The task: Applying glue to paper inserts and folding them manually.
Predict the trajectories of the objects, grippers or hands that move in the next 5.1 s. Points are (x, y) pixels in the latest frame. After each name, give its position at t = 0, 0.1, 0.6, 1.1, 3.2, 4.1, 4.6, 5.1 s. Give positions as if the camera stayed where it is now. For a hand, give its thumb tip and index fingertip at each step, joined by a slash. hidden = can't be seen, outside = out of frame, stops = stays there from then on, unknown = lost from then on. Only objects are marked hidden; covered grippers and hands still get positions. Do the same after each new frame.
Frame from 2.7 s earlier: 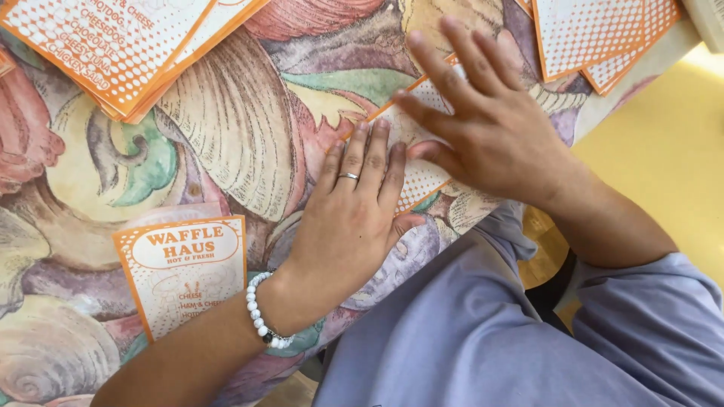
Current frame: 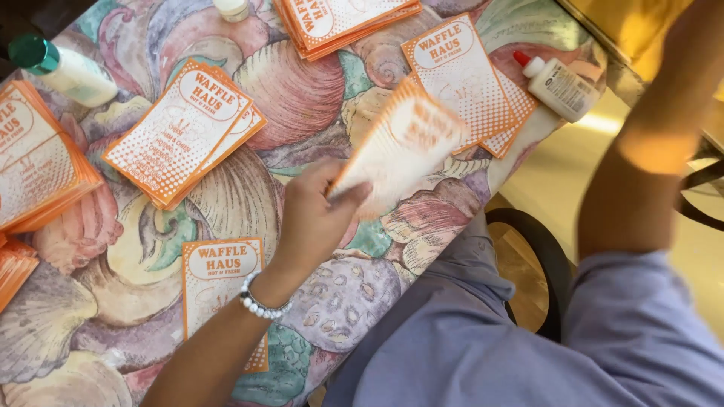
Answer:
orange and white Waffle Haus paper sleeve: (402, 147) (384, 94) (454, 67) (456, 83) stops
orange and white Waffle Haus paper sleeve: (223, 296) (223, 296) (223, 296) (223, 296) (370, 166) (371, 180) (388, 182) (378, 189)
left hand: (371, 184)/(356, 190) (371, 142)/(363, 139) (347, 67)/(302, 35) outside (340, 208)/(334, 193) (330, 209)/(309, 170) (353, 227)/(364, 184) (361, 223)/(359, 177)
right hand: outside/(636, 31) (557, 100)/(541, 92) (489, 106)/(531, 41) (290, 301)/(281, 252) outside (387, 209)/(412, 146) (451, 175)/(446, 98) (554, 113)/(561, 72)

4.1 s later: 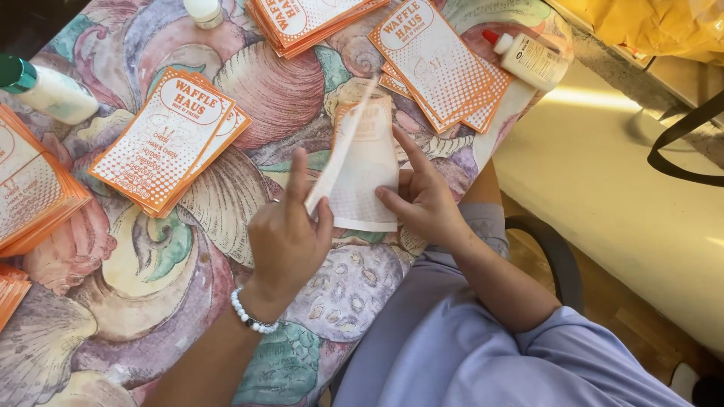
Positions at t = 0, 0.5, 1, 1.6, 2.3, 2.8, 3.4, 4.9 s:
orange and white Waffle Haus paper sleeve: (360, 164) (378, 164) (367, 176) stops
white glue bottle with red nozzle: (532, 60) (532, 60) (532, 61) (571, 111) (411, 233) (417, 235) (420, 236) (431, 209)
left hand: (323, 196)/(297, 155) (347, 212)/(353, 168) (355, 206)/(348, 161) (370, 213)/(370, 171) (378, 229)/(388, 192) (380, 239)/(392, 192) stops
right hand: (379, 191)/(396, 126) (437, 152)/(423, 75) (528, 83)/(529, 43) (564, 116)/(563, 118) (416, 226)/(436, 200) (420, 231)/(440, 212) (421, 237)/(452, 211) (447, 193)/(469, 188)

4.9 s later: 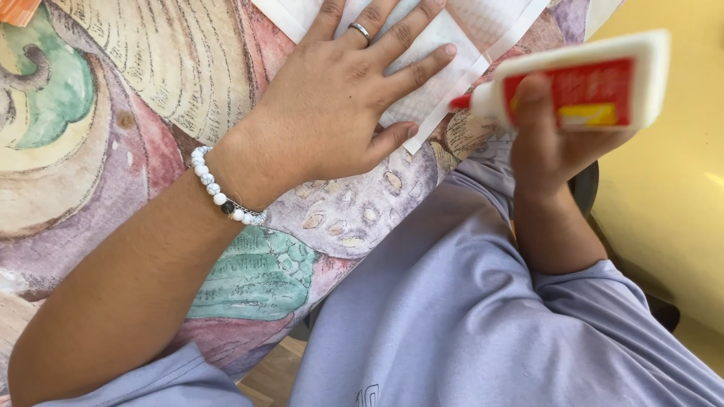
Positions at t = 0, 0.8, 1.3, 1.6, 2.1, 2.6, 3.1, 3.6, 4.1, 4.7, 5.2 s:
orange and white Waffle Haus paper sleeve: (436, 34) (436, 34) (436, 34) (442, 17) (334, 38) (329, 15) (326, 51) stops
white glue bottle with red nozzle: (571, 90) (616, 56) (628, 59) (643, 40) (665, 65) (624, 84) (476, 152) (487, 152) (497, 153) (568, 59) (591, 32)
left hand: (421, 130)/(452, 48) (420, 131)/(455, 46) (426, 130)/(452, 45) (422, 120)/(460, 38) (359, 142)/(425, 86) (374, 77)/(442, 1) (368, 154)/(359, 122) (362, 159)/(358, 121) (363, 162)/(355, 124) stops
right hand: (539, 69)/(574, 67) (591, 32)/(623, 38) (601, 40)/(666, 25) (620, 15)/(684, 20) (648, 53)/(700, 62) (584, 62)/(651, 39) (431, 155)/(463, 122) (448, 145)/(489, 114) (458, 144)/(506, 107) (545, 30)/(565, 23) outside/(605, 16)

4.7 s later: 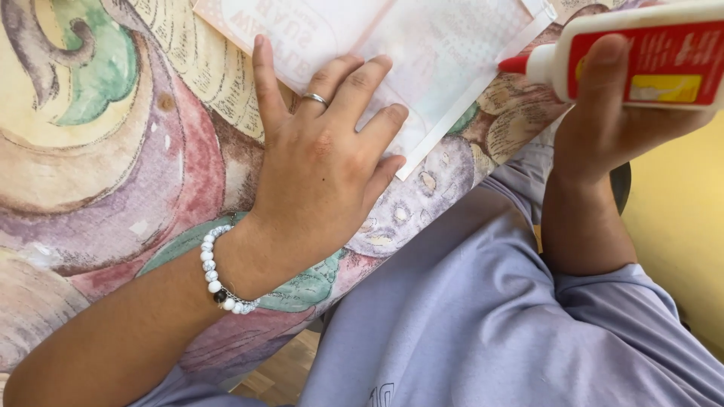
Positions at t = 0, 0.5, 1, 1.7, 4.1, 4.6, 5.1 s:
orange and white Waffle Haus paper sleeve: (371, 40) (371, 40) (371, 40) (371, 40) (438, 58) (469, 69) (512, 39)
white glue bottle with red nozzle: (633, 62) (661, 35) (670, 28) (681, 22) hidden hidden hidden
left hand: (402, 160)/(396, 122) (398, 161)/(395, 122) (398, 161)/(395, 120) (400, 159)/(396, 120) (383, 54)/(401, 20) outside (446, 33)/(432, 36)
right hand: (614, 30)/(634, 23) outside/(679, 17) outside/(695, 9) outside/(701, 23) unknown

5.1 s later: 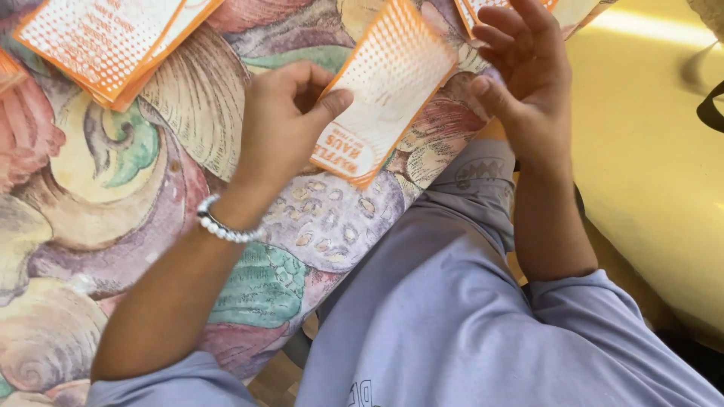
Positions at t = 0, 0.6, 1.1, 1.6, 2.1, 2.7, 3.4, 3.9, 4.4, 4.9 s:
orange and white Waffle Haus paper sleeve: (379, 93) (378, 132) (372, 143) (383, 128) (387, 146) (359, 140) (363, 157) (392, 104) (417, 100) (415, 97)
left hand: (350, 95)/(341, 99) (348, 106)/(330, 80) (335, 107)/(327, 72) (328, 100)/(325, 93) (338, 112)/(338, 117) (328, 106)/(322, 109) (355, 126)/(340, 99) (295, 79)/(284, 76) (291, 77)/(289, 74) (292, 75)/(283, 68)
right hand: (479, 83)/(512, 4) (424, 98)/outside (446, 82)/outside (456, 68)/outside (465, 91)/(506, 60) (415, 56)/(436, 69) (397, 123)/(413, 6) (498, 56)/outside (542, 43)/outside (535, 37)/outside

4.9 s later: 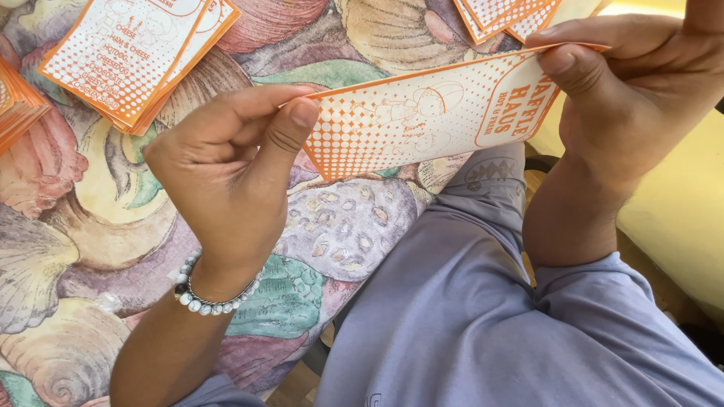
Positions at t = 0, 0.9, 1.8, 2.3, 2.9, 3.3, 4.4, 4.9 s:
orange and white Waffle Haus paper sleeve: (430, 111) (419, 105) (364, 121) (377, 113) (386, 125) (390, 94) hidden hidden
small stack of Waffle Haus paper sleeves: (523, 20) (523, 20) (523, 20) (523, 20) (523, 20) (523, 20) outside outside
left hand: (311, 98)/(301, 92) (301, 103)/(299, 106) (363, 219)/(348, 155) (367, 214)/(349, 157) (451, 241)/(409, 199) (419, 244)/(392, 223) outside outside
right hand: (544, 42)/outside (503, 25)/(517, 15) (361, 128)/(346, 90) (440, 26)/(426, 15) (428, 184)/(457, 104) (435, 116)/(449, 40) unknown

